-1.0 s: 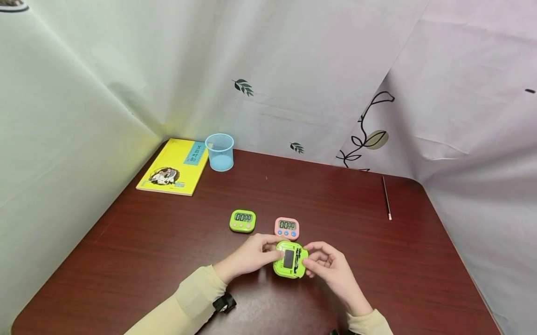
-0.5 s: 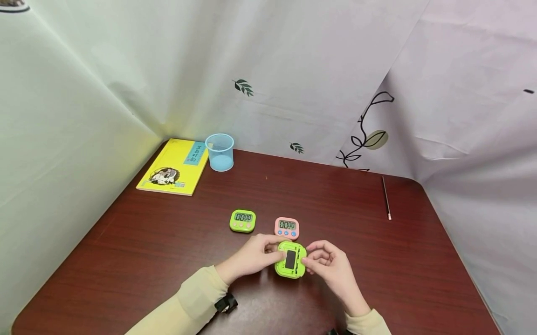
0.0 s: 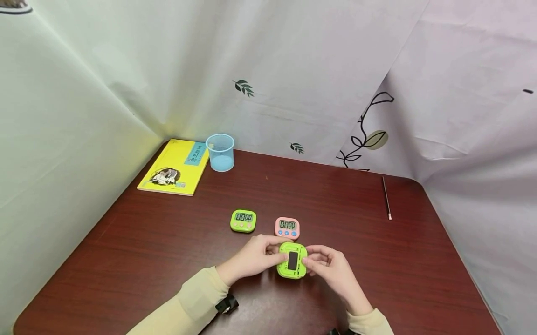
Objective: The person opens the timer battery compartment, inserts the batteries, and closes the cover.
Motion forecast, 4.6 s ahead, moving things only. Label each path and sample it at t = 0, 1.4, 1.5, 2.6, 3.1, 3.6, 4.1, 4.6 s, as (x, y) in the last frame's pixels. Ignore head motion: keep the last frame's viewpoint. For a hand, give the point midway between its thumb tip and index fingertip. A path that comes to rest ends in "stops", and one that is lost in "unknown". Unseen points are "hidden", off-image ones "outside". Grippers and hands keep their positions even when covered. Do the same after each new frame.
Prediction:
green digital timer: (292, 261) (295, 263) (296, 262) (294, 267) (299, 259) (304, 257) (320, 246) (326, 240)
left hand: (287, 254) (288, 261) (287, 262) (291, 269) (294, 262) (299, 258) (310, 248) (316, 242)
right hand: (300, 259) (302, 265) (302, 264) (289, 276) (297, 261) (304, 262) (319, 251) (325, 244)

